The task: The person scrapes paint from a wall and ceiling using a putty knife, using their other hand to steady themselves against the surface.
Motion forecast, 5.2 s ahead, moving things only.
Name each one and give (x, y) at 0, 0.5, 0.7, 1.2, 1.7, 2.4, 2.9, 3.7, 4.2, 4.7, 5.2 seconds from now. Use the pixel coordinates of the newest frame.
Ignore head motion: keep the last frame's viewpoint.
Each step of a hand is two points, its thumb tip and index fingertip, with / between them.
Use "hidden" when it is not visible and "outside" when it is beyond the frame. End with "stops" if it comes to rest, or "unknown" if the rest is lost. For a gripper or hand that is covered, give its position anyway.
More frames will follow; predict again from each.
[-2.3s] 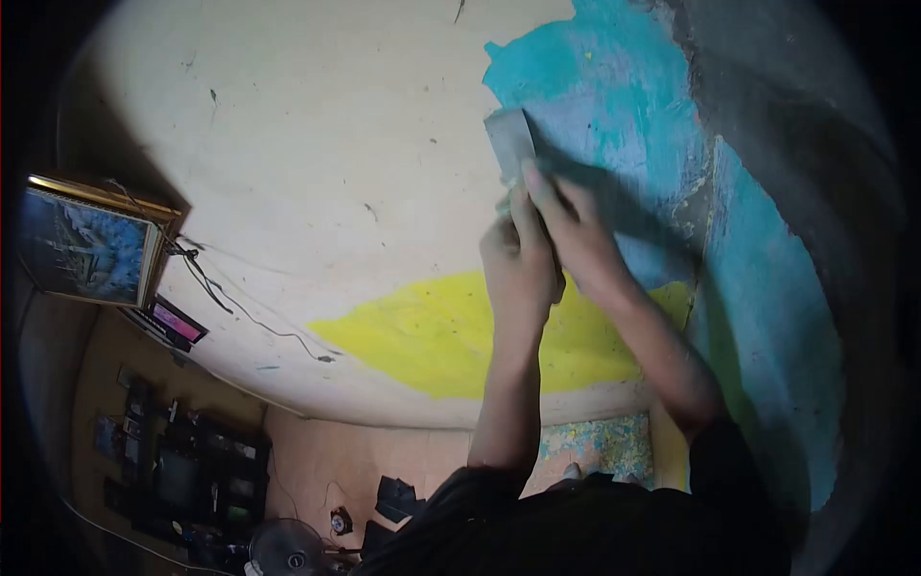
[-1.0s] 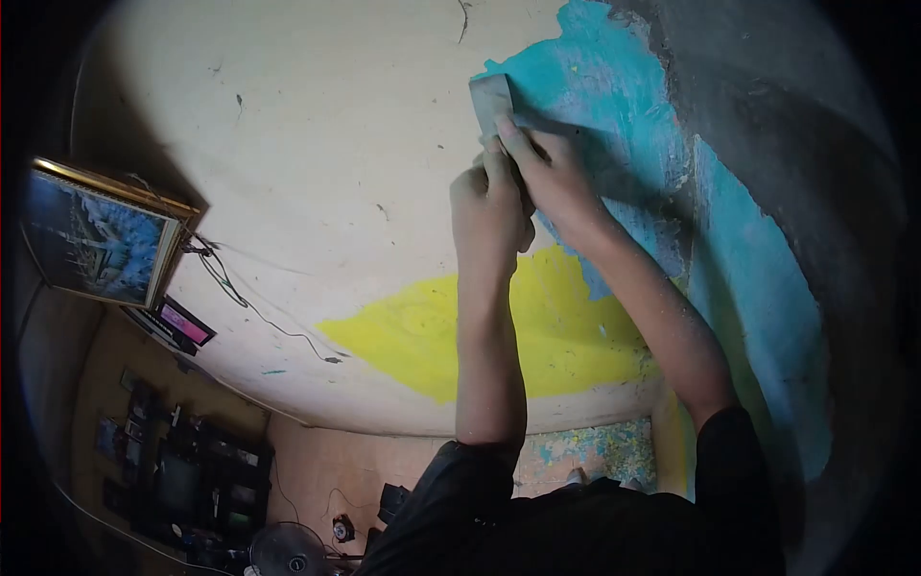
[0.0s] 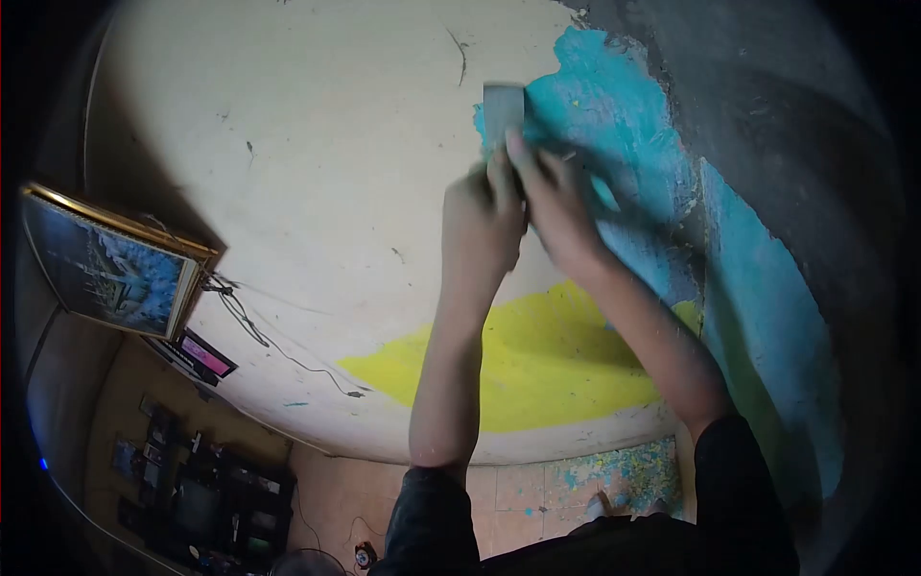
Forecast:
putty knife with green handle: (502, 147) (524, 154) (530, 110) (498, 149) (464, 146) (470, 142) (478, 130) (484, 127) (494, 124) (529, 120) (476, 140)
left hand: (502, 155)/(518, 201) (518, 158)/(532, 211) (524, 120)/(532, 173) (485, 153)/(501, 204) (454, 149)/(461, 171) (465, 159)/(468, 116) (467, 150)/(471, 112) (476, 146)/(479, 113) (491, 142)/(491, 113) (511, 139)/(514, 110) (464, 153)/(462, 119)
right hand: (515, 137)/(499, 173) (528, 152)/(508, 183) (536, 110)/(516, 151) (495, 151)/(483, 189) (571, 183)/(572, 165) (618, 286)/(638, 261) (620, 289)/(635, 265) unknown

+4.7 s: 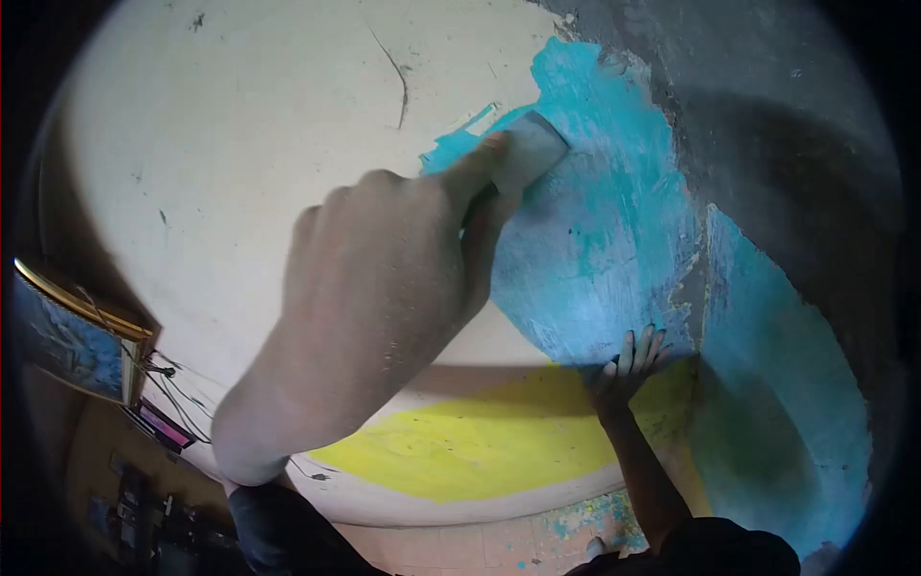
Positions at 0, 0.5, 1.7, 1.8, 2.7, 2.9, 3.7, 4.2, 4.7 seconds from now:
putty knife with green handle: (501, 176) (421, 213) (456, 189) (456, 210) (535, 196) (536, 214) (547, 218) (444, 191) (434, 189)
left hand: (475, 208)/(478, 161) (403, 236)/(399, 180) (438, 226)/(440, 172) (448, 239)/(450, 181) (511, 242)/(520, 179) (516, 255)/(527, 188) (541, 259)/(545, 196) (433, 222)/(433, 167) (422, 219)/(422, 162)

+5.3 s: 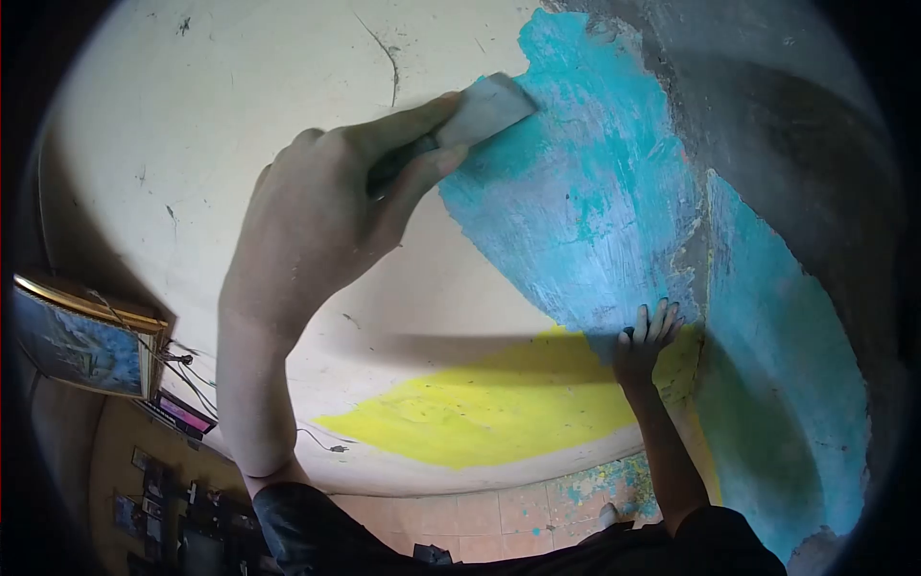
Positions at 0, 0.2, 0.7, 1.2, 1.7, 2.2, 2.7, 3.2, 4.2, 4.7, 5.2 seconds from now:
putty knife with green handle: (446, 135) (442, 136) (432, 140) (436, 138) (448, 136) (448, 143) (520, 171) (544, 148) (587, 146) stops
left hand: (442, 164)/(438, 107) (444, 159)/(439, 106) (436, 156)/(440, 97) (431, 162)/(434, 109) (437, 165)/(437, 109) (445, 170)/(437, 119) (514, 195)/(493, 146) (562, 163)/(512, 128) (615, 142)/(626, 161) (597, 151)/(612, 177) (605, 154)/(615, 167)

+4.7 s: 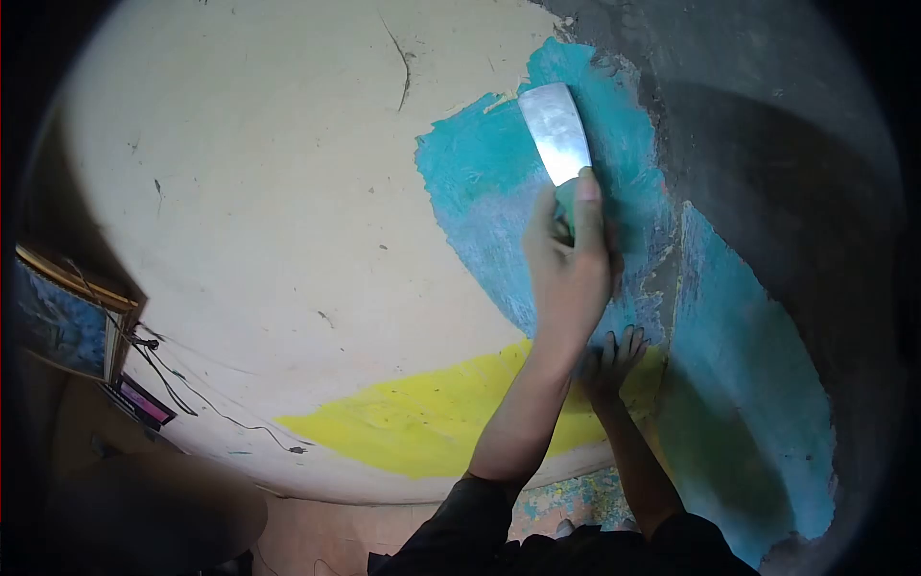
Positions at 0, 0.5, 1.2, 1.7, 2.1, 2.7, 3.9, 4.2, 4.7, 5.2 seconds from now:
putty knife with green handle: (570, 177) (574, 176) (561, 176) (534, 200) (530, 170) (546, 175) (555, 116) (563, 313) (569, 375) (572, 393)
left hand: (589, 176)/(598, 201) (595, 179)/(601, 192) (582, 176)/(587, 203) (546, 199)/(557, 207) (551, 166)/(560, 184) (567, 178)/(574, 190) (571, 122)/(585, 146) (578, 325)/(585, 330) (575, 385)/(577, 383) (567, 403)/(593, 411)
right hand: (591, 351)/(608, 334) (590, 352)/(605, 336) (593, 354)/(610, 335) (592, 354)/(608, 334) (592, 355)/(609, 336) (589, 353)/(606, 335) (588, 357)/(605, 338) (589, 361)/(603, 340) (598, 375)/(614, 342) (578, 388)/(579, 378)

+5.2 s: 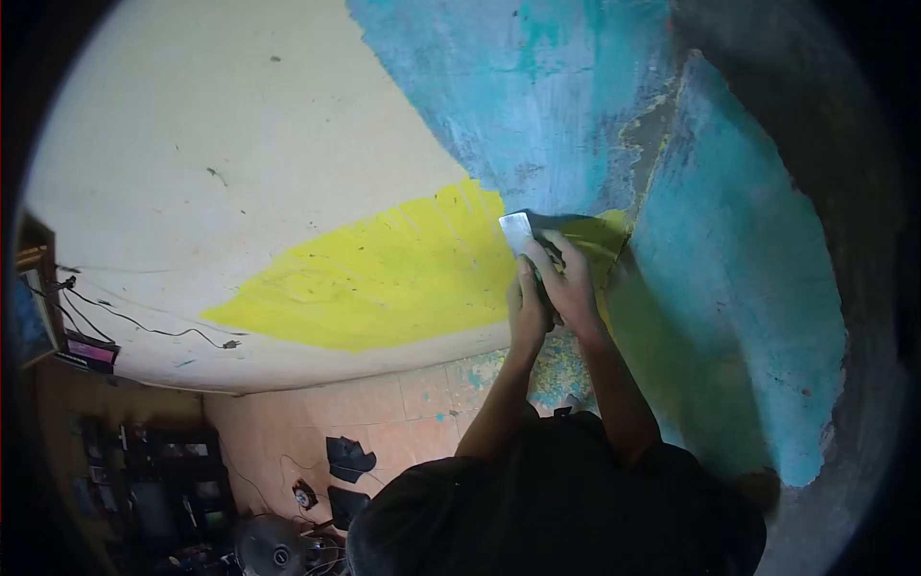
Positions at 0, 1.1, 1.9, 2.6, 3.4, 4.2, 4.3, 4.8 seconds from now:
putty knife with green handle: (524, 253) (525, 240) (514, 243) (505, 224) (521, 244) (487, 228) (500, 244) (494, 239)
left hand: (518, 265)/(548, 278) (527, 255)/(559, 260) (516, 253)/(545, 274) (508, 243)/(527, 251) (516, 259)/(560, 274) (492, 247)/(526, 259) (499, 257)/(529, 274) (495, 250)/(520, 262)
right hand: (532, 247)/(533, 236) (524, 224)/(526, 220) (516, 214)/(517, 221) (501, 194)/(505, 205) (521, 239)/(528, 251) (480, 217)/(494, 233) (493, 230)/(506, 248) (487, 217)/(495, 238)

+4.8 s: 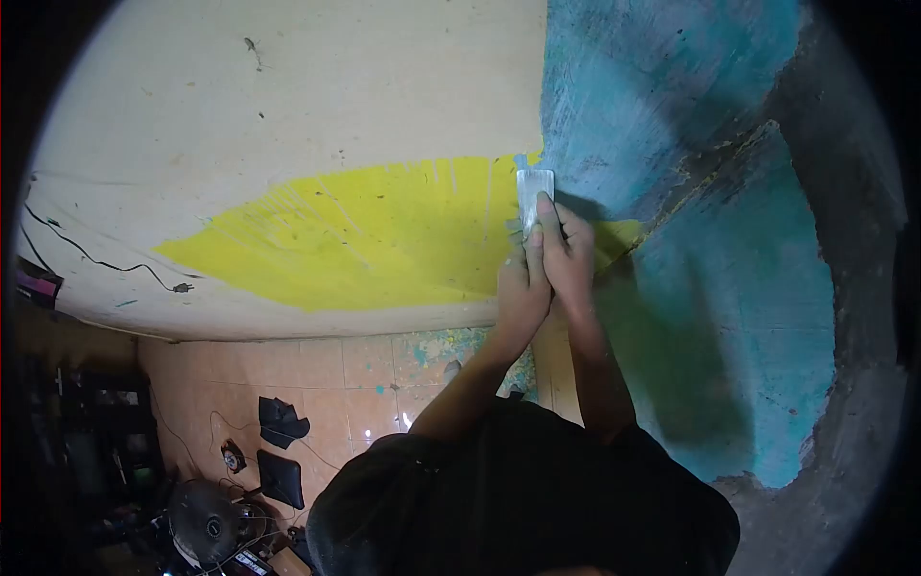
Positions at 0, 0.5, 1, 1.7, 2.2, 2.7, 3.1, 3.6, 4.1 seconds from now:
putty knife with green handle: (534, 220) (529, 188) (532, 187) (531, 208) (534, 206) (525, 206) (522, 204) (516, 211) (515, 196)
left hand: (535, 232)/(548, 249) (530, 214)/(540, 233) (535, 214)/(547, 218) (537, 232)/(551, 245) (539, 230)/(553, 249) (528, 234)/(543, 259) (524, 229)/(544, 255) (521, 232)/(535, 257) (519, 217)/(530, 250)
right hand: (540, 197)/(536, 219) (543, 168)/(535, 195) (547, 152)/(519, 177) (543, 172)/(530, 202) (551, 168)/(547, 206) (536, 177)/(524, 201) (532, 171)/(528, 205) (528, 166)/(517, 209) (532, 143)/(507, 178)

